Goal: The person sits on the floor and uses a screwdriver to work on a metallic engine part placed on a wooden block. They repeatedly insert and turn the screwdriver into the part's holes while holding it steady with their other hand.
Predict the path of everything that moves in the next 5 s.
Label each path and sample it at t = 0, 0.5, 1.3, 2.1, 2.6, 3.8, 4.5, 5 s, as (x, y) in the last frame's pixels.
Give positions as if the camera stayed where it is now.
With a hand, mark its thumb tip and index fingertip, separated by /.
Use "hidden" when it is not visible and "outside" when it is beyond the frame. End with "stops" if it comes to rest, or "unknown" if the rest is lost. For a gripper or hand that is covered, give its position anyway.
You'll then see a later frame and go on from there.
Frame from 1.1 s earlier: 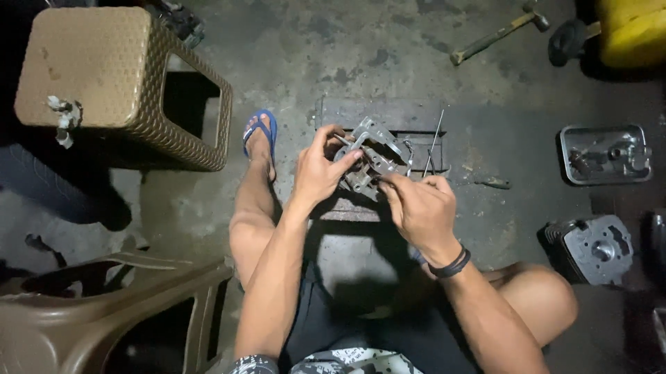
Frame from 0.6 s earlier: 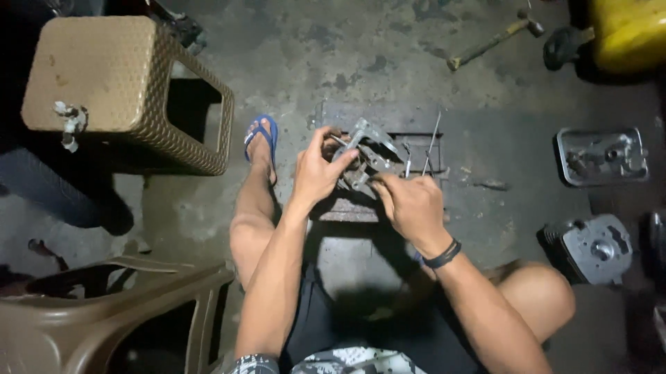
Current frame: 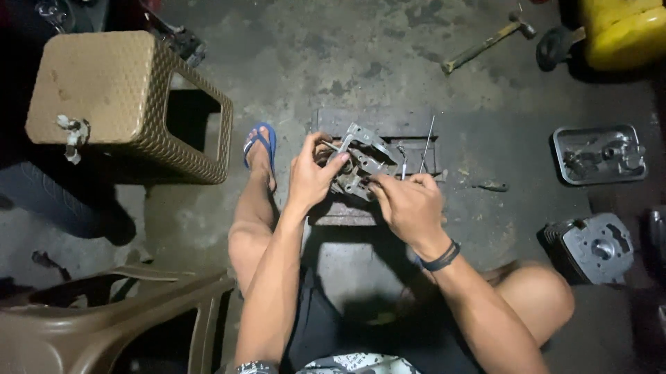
short steel screwdriver-like rod: (368, 179) (368, 182) (385, 188) (382, 204) (392, 204) (382, 204) (384, 197) (381, 198)
left hand: (345, 155)/(327, 139) (346, 156)/(328, 141) (329, 148)/(315, 139) (344, 164)/(328, 145) (348, 162)/(331, 144) (350, 161)/(334, 143) (348, 146)/(344, 140) (358, 139)/(338, 147)
right hand: (373, 186)/(374, 182) (374, 188)/(373, 183) (394, 197)/(391, 187) (396, 203)/(388, 221) (387, 213)/(397, 197) (389, 209)/(390, 211) (389, 204)/(392, 204) (380, 204)/(383, 191)

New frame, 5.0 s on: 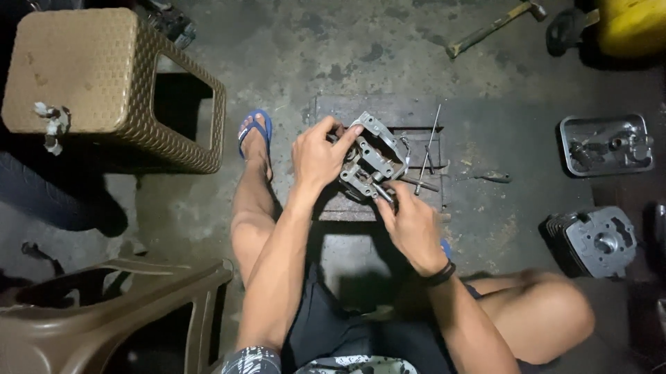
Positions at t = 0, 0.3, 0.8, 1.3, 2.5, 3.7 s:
right hand: (381, 200)/(385, 187) (385, 200)/(385, 199) (382, 200)/(384, 200) (383, 203)/(381, 203) (388, 203)/(390, 195) (386, 200)/(389, 206)

